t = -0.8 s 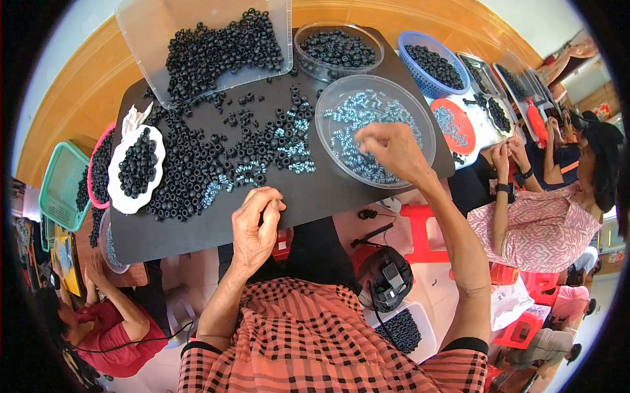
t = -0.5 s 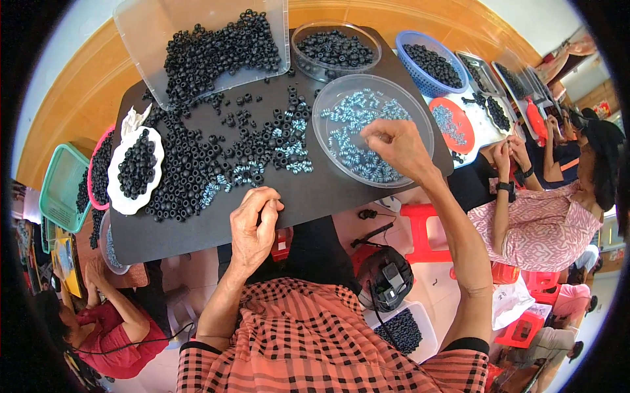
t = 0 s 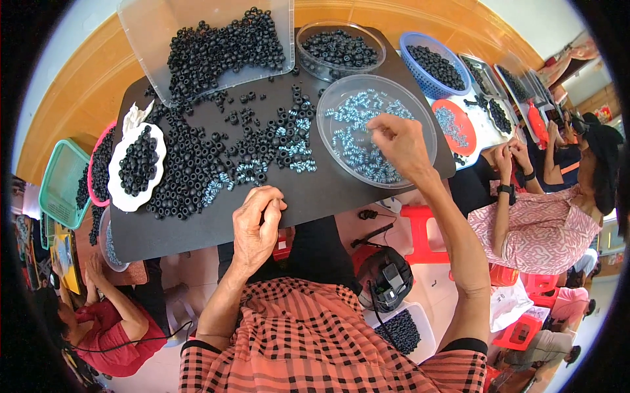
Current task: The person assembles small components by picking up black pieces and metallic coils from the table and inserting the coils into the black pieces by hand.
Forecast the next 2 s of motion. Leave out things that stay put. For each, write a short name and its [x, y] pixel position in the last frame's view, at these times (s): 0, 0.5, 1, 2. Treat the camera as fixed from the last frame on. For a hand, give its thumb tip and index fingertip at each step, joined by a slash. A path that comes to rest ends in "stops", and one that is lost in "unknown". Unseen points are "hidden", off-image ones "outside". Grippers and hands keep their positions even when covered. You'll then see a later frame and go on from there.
left hand: [274, 203]/[280, 196] [274, 204]/[279, 199] [279, 202]/[286, 196] [277, 159]/[276, 154]
right hand: [375, 138]/[369, 130] [363, 140]/[359, 136] [368, 137]/[366, 133] [290, 196]/[287, 187]

